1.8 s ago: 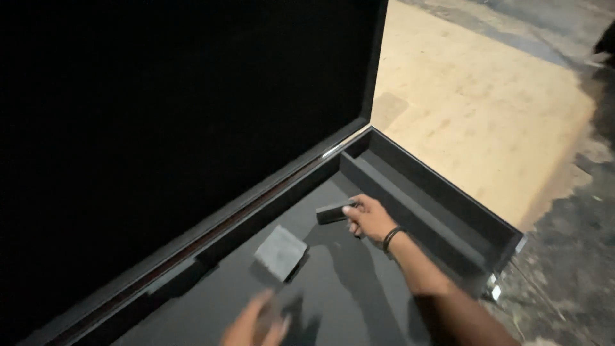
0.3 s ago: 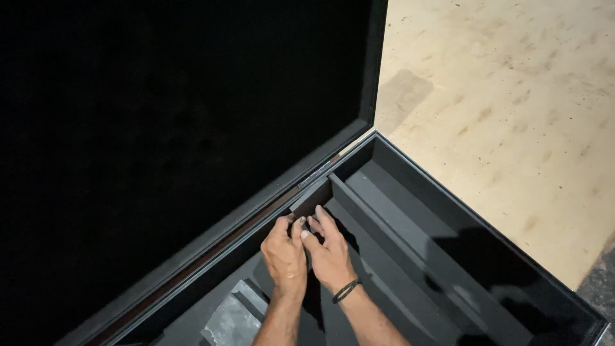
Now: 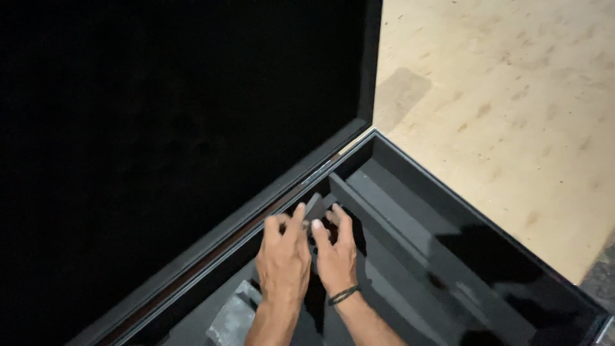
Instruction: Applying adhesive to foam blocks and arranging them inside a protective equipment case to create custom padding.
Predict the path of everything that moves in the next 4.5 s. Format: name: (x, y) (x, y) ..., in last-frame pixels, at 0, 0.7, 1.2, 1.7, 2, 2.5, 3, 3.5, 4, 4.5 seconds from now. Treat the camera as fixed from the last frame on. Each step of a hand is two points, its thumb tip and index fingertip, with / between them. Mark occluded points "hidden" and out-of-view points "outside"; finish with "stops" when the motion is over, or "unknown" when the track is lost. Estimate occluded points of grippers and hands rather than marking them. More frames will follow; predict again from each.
dark gray foam block: (312, 209) (318, 201) (318, 196) (323, 211) (323, 200) (322, 193) (324, 193) (322, 191) (324, 192) (323, 198)
left hand: (306, 228)/(301, 206) (304, 216)/(303, 206) (299, 214)/(301, 196) (319, 219)/(314, 209) (316, 209)/(314, 205) (311, 203)/(308, 200) (312, 205)/(317, 200) (307, 208)/(315, 208) (310, 221)/(319, 202) (310, 210)/(307, 207)
right hand: (319, 224)/(333, 207) (312, 233)/(323, 208) (311, 229)/(324, 204) (312, 234)/(324, 228) (316, 234)/(328, 214) (321, 214)/(322, 201) (299, 219)/(324, 197) (299, 208)/(324, 192) (314, 200)/(316, 193) (289, 226)/(315, 203)

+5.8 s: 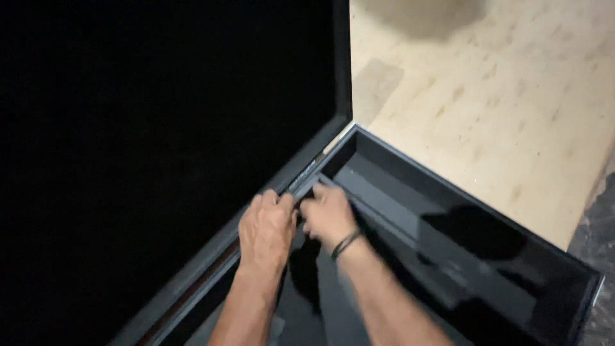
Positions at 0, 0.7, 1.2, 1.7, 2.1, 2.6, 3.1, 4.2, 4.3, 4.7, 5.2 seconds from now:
left hand: (292, 210)/(284, 208) (272, 230)/(263, 193) unknown
right hand: (303, 207)/(304, 195) (315, 207)/(315, 192) (264, 278)/(271, 250) outside outside outside outside outside outside outside outside

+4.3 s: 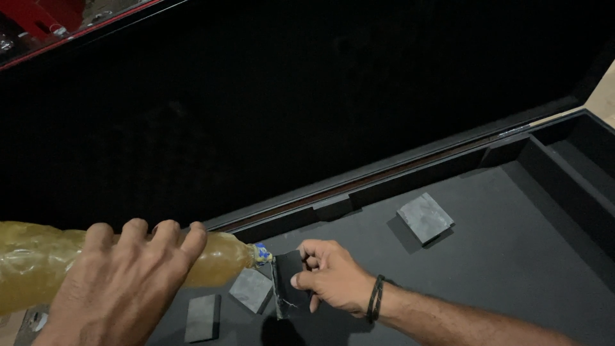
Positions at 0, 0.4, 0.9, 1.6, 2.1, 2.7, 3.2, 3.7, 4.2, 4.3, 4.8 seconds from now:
plastic bottle of yellow glue with blue cap: (101, 264) (105, 263) (120, 271) (211, 279) (289, 227) (287, 223) (283, 215) hidden hidden hidden hidden
dark glue spreader card: (291, 282) (292, 266) (297, 247) (378, 128) (556, 32) outside (520, 136) (486, 220) (498, 188) (500, 191) (452, 243)
left hand: (159, 266)/(191, 224) (166, 254)/(190, 223) (176, 259)/(195, 228) (239, 295)/(224, 253) (313, 239)/(277, 215) (310, 239)/(265, 211) (391, 247)/(374, 223) (491, 211)/(485, 226) (504, 174)/(506, 184) (508, 175)/(512, 185) (455, 223)/(442, 228)
right hand: (291, 279)/(300, 276) (294, 265)/(293, 259) (299, 243)/(300, 237) (400, 132)/(391, 117) (569, 44)/(564, 20) outside (569, 140)/(562, 121) (539, 235)/(537, 221) outside outside (516, 160)/(512, 159)

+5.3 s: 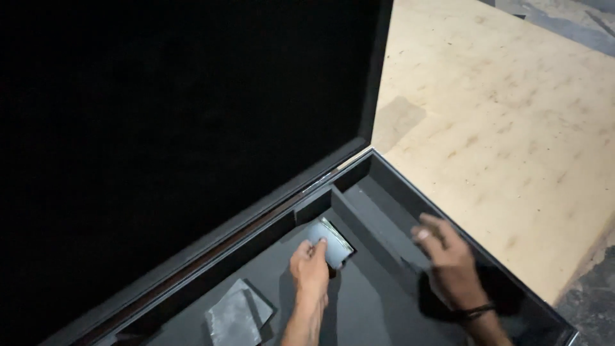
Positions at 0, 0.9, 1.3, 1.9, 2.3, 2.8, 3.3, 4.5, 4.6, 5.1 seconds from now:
dark glue spreader card: (330, 243) (338, 230) (338, 228) (339, 225) (338, 215) (346, 267) outside outside outside outside
left hand: (320, 241)/(314, 259) (331, 220)/(328, 235) (331, 218)/(330, 230) (333, 213)/(337, 221) (333, 208)/(339, 216) (343, 268)/(337, 257) outside outside/(416, 338) outside/(418, 337) outside/(425, 333)
right hand: (419, 235)/(415, 220) (398, 243)/(404, 225) (398, 242)/(402, 226) (395, 242)/(400, 227) (396, 241)/(401, 227) (452, 240)/(450, 227) (526, 276)/(534, 266) (518, 271)/(526, 266) stops

